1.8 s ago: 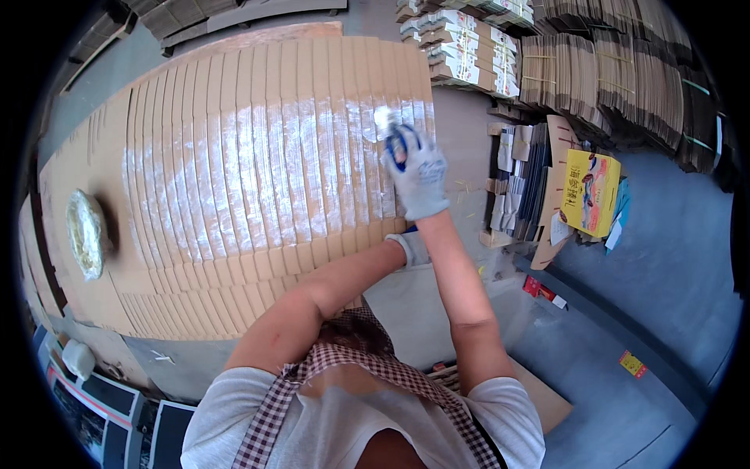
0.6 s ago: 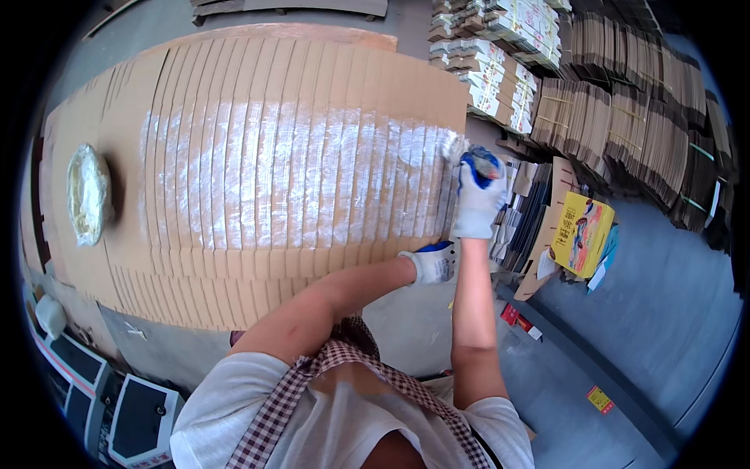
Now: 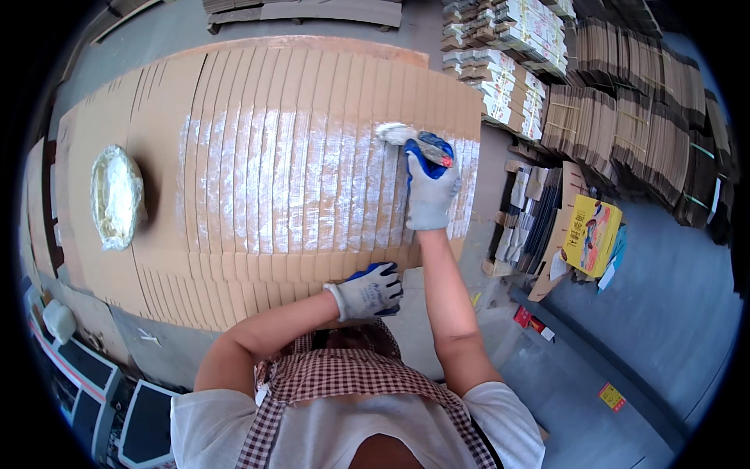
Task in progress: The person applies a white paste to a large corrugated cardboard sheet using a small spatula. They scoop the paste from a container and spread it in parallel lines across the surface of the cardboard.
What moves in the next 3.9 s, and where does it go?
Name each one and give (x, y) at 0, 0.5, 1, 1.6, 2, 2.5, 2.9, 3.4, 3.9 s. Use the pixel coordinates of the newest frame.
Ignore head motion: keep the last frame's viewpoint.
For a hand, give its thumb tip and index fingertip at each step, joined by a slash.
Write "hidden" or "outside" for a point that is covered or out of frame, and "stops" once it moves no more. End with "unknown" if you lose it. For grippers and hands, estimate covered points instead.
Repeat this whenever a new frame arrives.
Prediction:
paste brush with red-tipped handle: (415, 142) (447, 141) (384, 127) (344, 121) (344, 124) (281, 135) (271, 138) (203, 130) (202, 148)
left hand: (393, 307)/(394, 299) (385, 303)/(385, 297) (385, 302)/(387, 297) (393, 304)/(407, 293) (395, 302)/(394, 297) (349, 336)/(354, 320) (179, 262)/(167, 234) (172, 246)/(168, 224) (173, 244)/(167, 223)
right hand: (414, 151)/(432, 139) (440, 140)/(458, 140) (383, 136)/(408, 127) (342, 126)/(366, 118) (334, 134)/(356, 123) (279, 148)/(295, 126) (269, 145)/(287, 123) (203, 140)/(210, 117) (200, 156)/(208, 134)

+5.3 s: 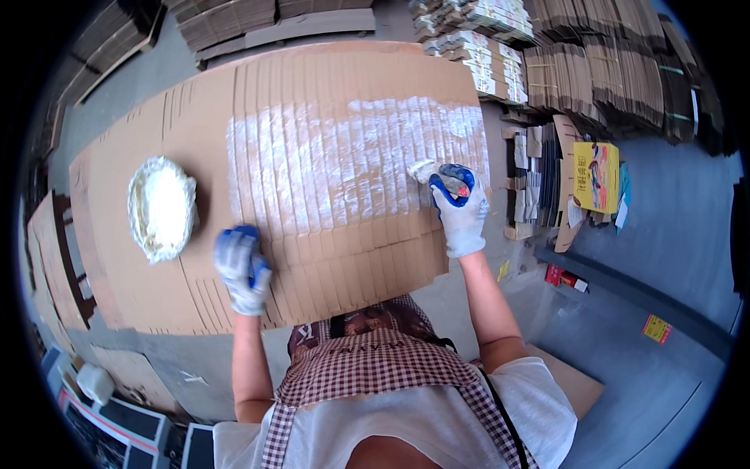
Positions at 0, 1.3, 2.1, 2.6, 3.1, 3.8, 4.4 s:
paste brush with red-tipped handle: (438, 178) (464, 142) (459, 121) (466, 107) (467, 104) (486, 106) (495, 127)
left hand: (274, 265)/(259, 236) (484, 233)/(486, 223) (487, 227)/(491, 217) (493, 228)/(497, 220) (495, 228)/(498, 217) (491, 221)/(496, 209) (497, 216)/(505, 209)
right hand: (427, 188)/(443, 171) (465, 144)/(478, 138) (461, 128)/(477, 118) (460, 109)/(473, 103) (464, 103)/(476, 101) (480, 105)/(495, 103) (488, 128)/(500, 125)

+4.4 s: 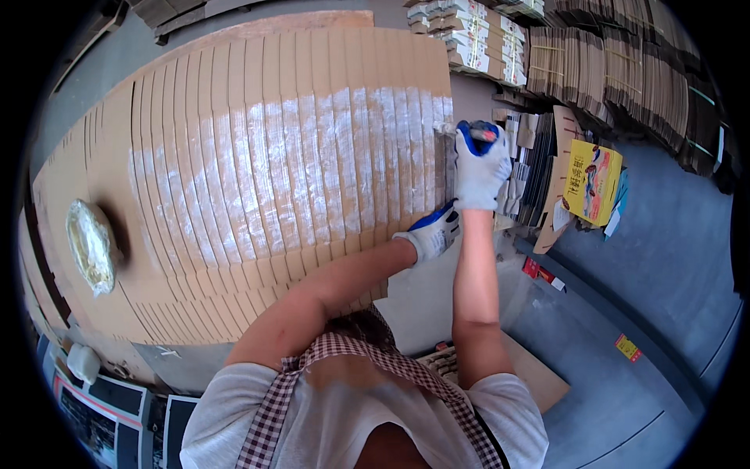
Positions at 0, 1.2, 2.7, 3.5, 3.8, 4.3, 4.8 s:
paste brush with red-tipped handle: (466, 132) (410, 230) (394, 228) (386, 200) (414, 204) (456, 211) (439, 186)
left hand: (460, 233)/(473, 224) (446, 230)/(457, 217) (433, 218)/(449, 209) (450, 239)/(458, 219) (457, 236)/(466, 217) (458, 239)/(468, 225) (457, 238)/(467, 228)
right hand: (456, 133)/(475, 129) (411, 236)/(426, 220) (390, 243)/(404, 220) (387, 219)/(399, 194) (416, 212)/(433, 193) (442, 217)/(461, 205) (438, 197)/(459, 185)

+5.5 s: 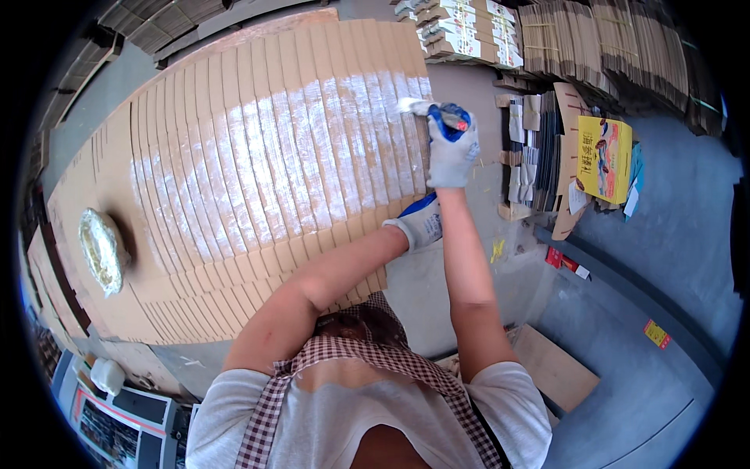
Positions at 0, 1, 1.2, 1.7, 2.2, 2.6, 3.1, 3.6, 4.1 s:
paste brush with red-tipped handle: (432, 113) (454, 81) (452, 133) (458, 170) (325, 222) (235, 253) (134, 223) (111, 165) (104, 340)
plastic-lined bowl of white paste: (103, 251) (103, 251) (103, 251) (103, 251) (103, 251) (103, 251) (103, 251) (113, 230) (135, 376)
left hand: (453, 223)/(462, 213) (444, 221)/(451, 209) (445, 220)/(451, 210) (445, 213)/(450, 203) (401, 273)/(405, 265) (296, 320)/(293, 309) (161, 326)/(158, 311) (104, 247)/(111, 236) (155, 387)/(154, 382)
right hand: (431, 119)/(449, 114) (448, 79)/(472, 77) (449, 129)/(467, 125) (450, 172)/(464, 161) (324, 227)/(336, 202) (241, 260)/(239, 241) (142, 229)/(136, 210) (112, 157)/(110, 149) (98, 339)/(94, 330)

